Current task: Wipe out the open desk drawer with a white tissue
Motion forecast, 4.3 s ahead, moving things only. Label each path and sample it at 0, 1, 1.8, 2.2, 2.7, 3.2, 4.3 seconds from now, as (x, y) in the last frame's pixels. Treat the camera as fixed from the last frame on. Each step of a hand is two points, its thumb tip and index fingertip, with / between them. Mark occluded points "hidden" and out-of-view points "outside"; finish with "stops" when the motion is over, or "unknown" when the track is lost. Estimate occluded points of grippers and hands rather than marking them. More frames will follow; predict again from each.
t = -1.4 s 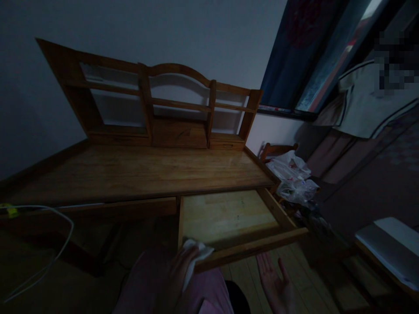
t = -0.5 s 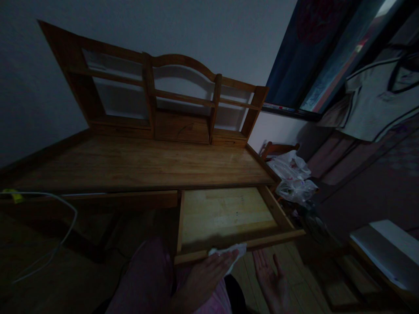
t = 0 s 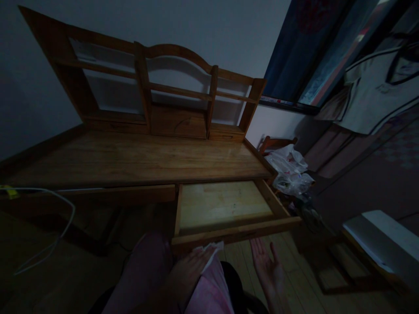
white tissue: (211, 252) (227, 247) (246, 245) (244, 250) (220, 253) (197, 250) (194, 258)
left hand: (197, 265)/(216, 252) (216, 262)/(229, 247) (235, 259)/(249, 243) (229, 260)/(245, 248) (201, 266)/(221, 252) (195, 263)/(194, 248) (192, 270)/(191, 255)

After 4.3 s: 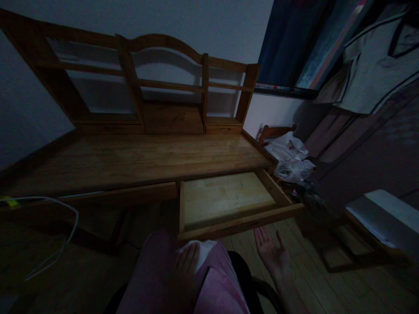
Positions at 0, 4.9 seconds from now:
white tissue: (200, 250) (231, 243)
left hand: (200, 262)/(197, 248) (220, 256)/(231, 242)
right hand: (273, 233)/(264, 225) (312, 241)/(307, 243)

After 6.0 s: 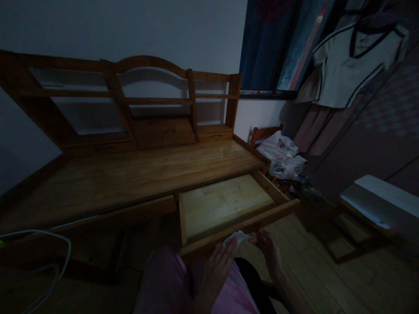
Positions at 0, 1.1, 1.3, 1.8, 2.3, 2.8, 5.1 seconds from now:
white tissue: (236, 240) (203, 256) (225, 242) (219, 251) (207, 250) (232, 243) (193, 253)
left hand: (227, 258)/(237, 242) (196, 273)/(205, 258) (217, 261)/(229, 246) (209, 269)/(223, 255) (199, 270)/(212, 254) (224, 262)/(233, 248) (182, 278)/(195, 263)

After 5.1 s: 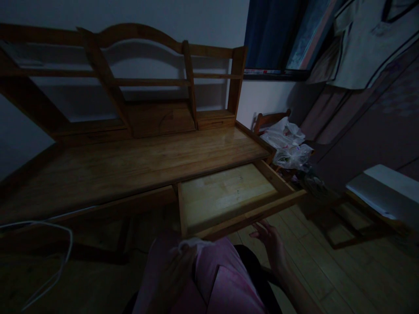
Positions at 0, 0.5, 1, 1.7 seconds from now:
white tissue: (193, 244) (243, 228) (262, 221) (259, 231)
left hand: (182, 268)/(195, 255) (230, 245)/(241, 233) (254, 238)/(264, 225) (244, 244)/(260, 233)

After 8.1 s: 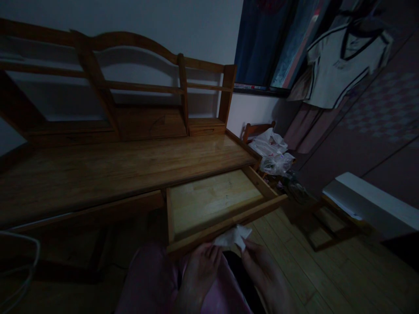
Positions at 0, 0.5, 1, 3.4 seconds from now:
white tissue: (234, 237) (236, 235) (278, 224) (270, 212)

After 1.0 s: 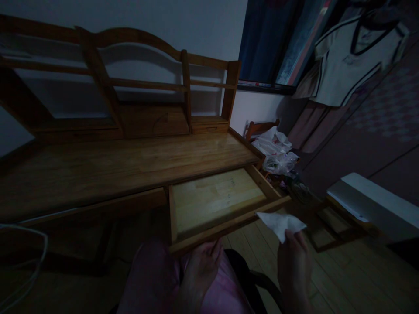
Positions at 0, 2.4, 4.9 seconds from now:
white tissue: (282, 224) (273, 212) (277, 214)
right hand: (281, 232)/(278, 229) (265, 215)/(270, 206) (267, 215)/(265, 211)

